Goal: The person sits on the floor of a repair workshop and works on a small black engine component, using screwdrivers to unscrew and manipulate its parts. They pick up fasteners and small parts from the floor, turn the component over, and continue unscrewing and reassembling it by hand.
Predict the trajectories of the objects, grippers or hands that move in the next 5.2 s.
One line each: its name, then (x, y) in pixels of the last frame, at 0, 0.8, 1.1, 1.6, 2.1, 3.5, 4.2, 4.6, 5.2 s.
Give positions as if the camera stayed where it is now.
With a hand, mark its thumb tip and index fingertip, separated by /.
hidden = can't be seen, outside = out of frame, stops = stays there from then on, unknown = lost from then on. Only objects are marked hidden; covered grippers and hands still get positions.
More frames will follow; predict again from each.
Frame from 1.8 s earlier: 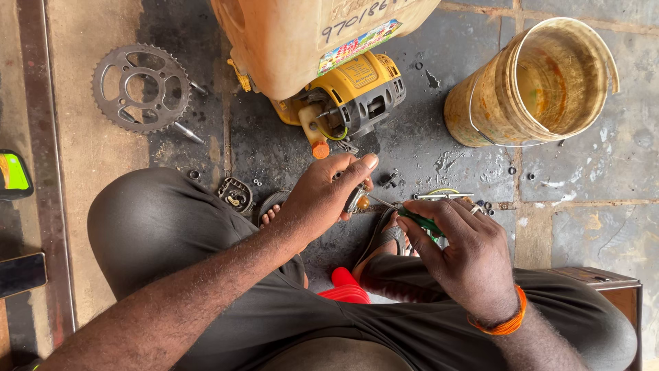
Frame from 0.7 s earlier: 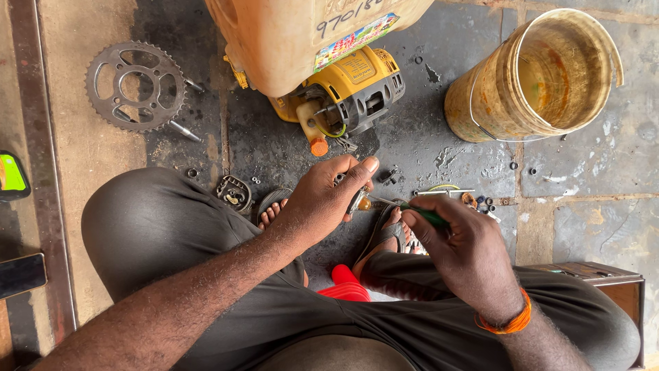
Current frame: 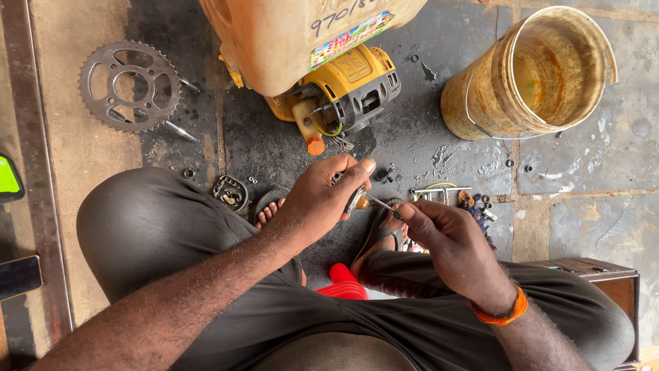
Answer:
small metal carburetor body: (352, 195) (352, 197) (352, 200) (354, 202) (358, 206) (357, 208) (356, 206) (354, 212) (358, 202)
green-handled screwdriver: (396, 213) (407, 215) (405, 223) (406, 226) (408, 228) (404, 229) (385, 209) (372, 217) (371, 202)
left hand: (369, 164)/(362, 192) (364, 170)/(363, 194) (368, 173)/(365, 196) (369, 176)/(366, 199) (375, 181)/(369, 202) (377, 185)/(369, 199) (364, 173)/(362, 198) (365, 180)/(357, 206) (365, 169)/(359, 196)
right hand: (399, 215)/(391, 222) (399, 228)/(406, 213) (392, 230)/(391, 213) (389, 238)/(390, 224) (393, 236)/(394, 226) (404, 210)/(388, 224) (391, 229)/(390, 206) (377, 230)/(380, 222) (389, 223)/(379, 202)

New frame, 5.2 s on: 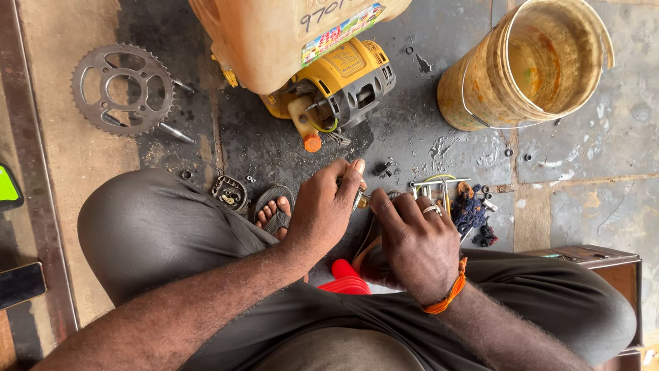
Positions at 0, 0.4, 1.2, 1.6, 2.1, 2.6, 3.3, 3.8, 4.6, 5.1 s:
small metal carburetor body: (356, 198) (355, 196) (346, 195) (361, 187) (350, 165) (347, 153) (348, 152) (345, 146) (357, 147) (368, 158)
green-handled screwdriver: (369, 197) (375, 196) hidden hidden (390, 188) (348, 208) (356, 216) stops
black throttle valve assembly: (383, 168) (383, 168) (383, 168) (383, 168) (383, 168) (383, 168) (383, 168) (383, 168) (381, 178) (397, 139)
left hand: (362, 164)/(358, 191) (359, 163)/(354, 191) (362, 173)/(349, 195) (373, 144)/(368, 166) (346, 156)/(362, 151) (353, 157)/(341, 140) (356, 162)/(346, 137) (352, 168)/(345, 131) (364, 169)/(359, 129) (374, 177)/(368, 144)
right hand: (388, 218)/(378, 197) (377, 211)/(384, 203) (375, 217)/(367, 201) (386, 204)/(384, 192) (374, 191)/(373, 187) (344, 211)/(343, 206) (381, 226)/(389, 227) (375, 170)/(394, 142) (373, 183)/(384, 173) (391, 136)/(402, 115)

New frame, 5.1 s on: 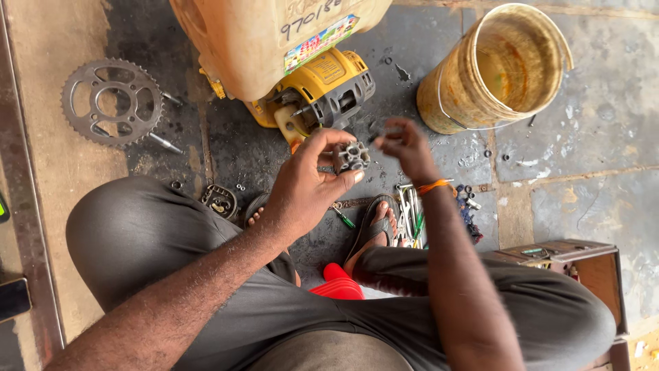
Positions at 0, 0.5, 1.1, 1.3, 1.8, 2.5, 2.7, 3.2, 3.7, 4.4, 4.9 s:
small metal carburetor body: (351, 157) (357, 165) (382, 176) (383, 177) (373, 180) (369, 183) (369, 186) (373, 169) (380, 183) (375, 180) (365, 172)
black throttle valve assembly: (378, 138) (462, 133) (443, 148) (440, 146) (405, 147) (386, 140) (385, 139) (406, 114) (414, 138) (403, 141) (395, 130)
left hand: (358, 175)/(351, 143) (358, 178)/(366, 154) (380, 200)/(394, 152) (384, 206)/(393, 156) (385, 211)/(392, 154) (383, 211)/(389, 161) (381, 218)/(386, 166) (377, 201)/(386, 154) (376, 209)/(393, 168) (377, 204)/(383, 166) (369, 196)/(377, 167)
right hand: (375, 139)/(384, 119) (488, 145)/(466, 128) (427, 185)/(428, 155) (423, 195)/(428, 161) (416, 201)/(419, 165) (402, 207)/(404, 171) (403, 209)/(403, 174) (409, 190)/(394, 158) (412, 185)/(383, 165) (410, 176)/(375, 177) (400, 194)/(401, 164)

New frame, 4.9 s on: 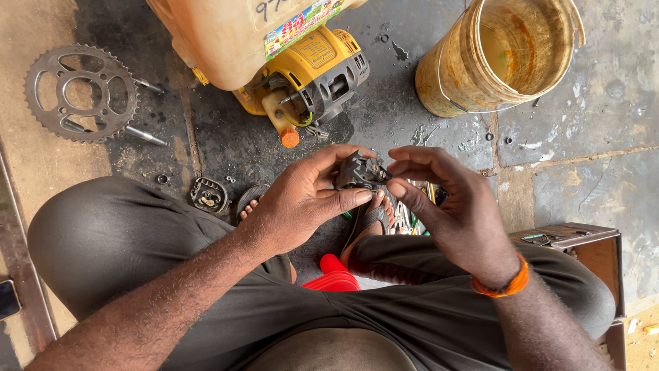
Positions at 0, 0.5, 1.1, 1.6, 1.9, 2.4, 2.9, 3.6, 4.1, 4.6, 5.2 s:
small metal carburetor body: (353, 175) (345, 188) (334, 170) (315, 170) (305, 166) (297, 163) (288, 159) stops
green-handled screwdriver: (346, 214) (346, 214) (346, 214) (346, 214) (346, 214) (346, 214) (346, 214) hidden hidden (440, 175) (400, 185)
black throttle valve assembly: (368, 170) (364, 182) (419, 139) (423, 152) (414, 155) (404, 152) (370, 169) (351, 153) (351, 154) (345, 148) (350, 154)
left hand: (361, 194)/(370, 162) (357, 201)/(366, 156) (343, 176)/(332, 150) (318, 171)/(309, 157) (301, 160)/(301, 153) (331, 167)/(313, 164) (367, 144)/(385, 167) (343, 125)/(356, 140) (344, 121)/(363, 146) (336, 118)/(354, 141) (341, 129)/(356, 150)
right hand: (394, 192)/(396, 158) (371, 216)/(371, 176) (431, 164)/(415, 139) (440, 166)/(409, 149) (431, 167)/(406, 151) (425, 161)/(409, 163) (386, 170)/(381, 154) (333, 193)/(336, 182) (389, 235)/(392, 223) (419, 184)/(412, 168) (380, 189)/(381, 165)

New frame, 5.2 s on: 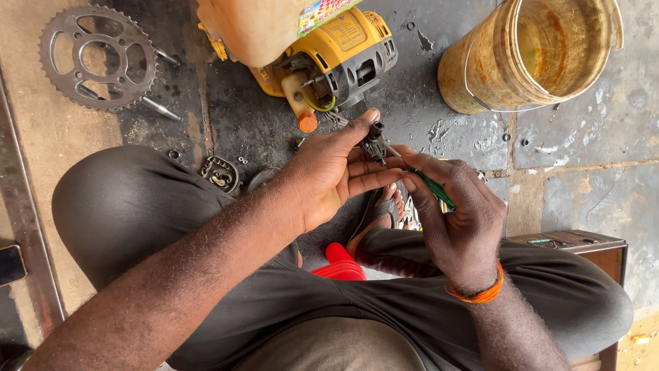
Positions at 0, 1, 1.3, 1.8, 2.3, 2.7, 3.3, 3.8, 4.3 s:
green-handled screwdriver: (424, 179) (422, 177) (420, 193) (417, 188) (414, 190) (413, 189) (404, 195) (433, 187) (451, 171)
black throttle valve assembly: (375, 143) (375, 151) (372, 156) (366, 148) (371, 153) (373, 153) (368, 160) (369, 155) (365, 160)
left hand: (369, 116)/(381, 139) (370, 121)/(382, 143) (368, 127)/(378, 149) (363, 120)/(373, 145) (368, 127)/(378, 151) (369, 128)/(379, 150) (366, 133)/(373, 153) (364, 126)/(380, 149) (373, 124)/(388, 140)
right hand: (406, 182)/(410, 157) (401, 176)/(404, 154) (398, 182)/(395, 159) (395, 179)/(399, 158) (393, 180)/(393, 160) (394, 179)/(393, 160) (385, 184)/(386, 164) (415, 180)/(415, 163) (438, 179)/(435, 167)

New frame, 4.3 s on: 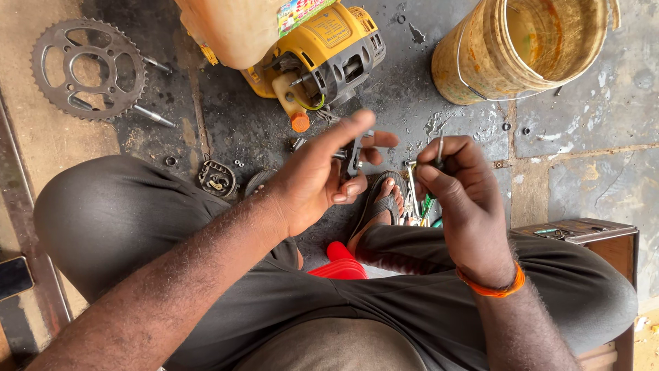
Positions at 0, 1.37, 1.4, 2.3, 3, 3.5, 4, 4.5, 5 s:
green-handled screwdriver: (439, 163) (398, 191) (398, 190) (401, 196) (442, 171) (437, 178) (447, 178) (448, 182) (449, 191)
black throttle valve assembly: (353, 156) (369, 184) (369, 184) (373, 183) (361, 186) (366, 165) (368, 163) (368, 169) (366, 169)
left hand: (358, 119)/(377, 135) (379, 150)/(393, 189) (380, 149)/(393, 189) (389, 149)/(400, 180) (387, 153)/(391, 173) (394, 175)/(392, 171) (394, 173)/(392, 161) (396, 180)/(395, 164) (395, 179)/(392, 169)
right hand: (428, 171)/(424, 160) (387, 201)/(392, 177) (387, 200)/(392, 177) (387, 204)/(397, 179) (421, 176)/(421, 174) (412, 180)/(415, 172) (416, 180)/(412, 172) (408, 189)/(413, 176) (405, 186)/(417, 175)

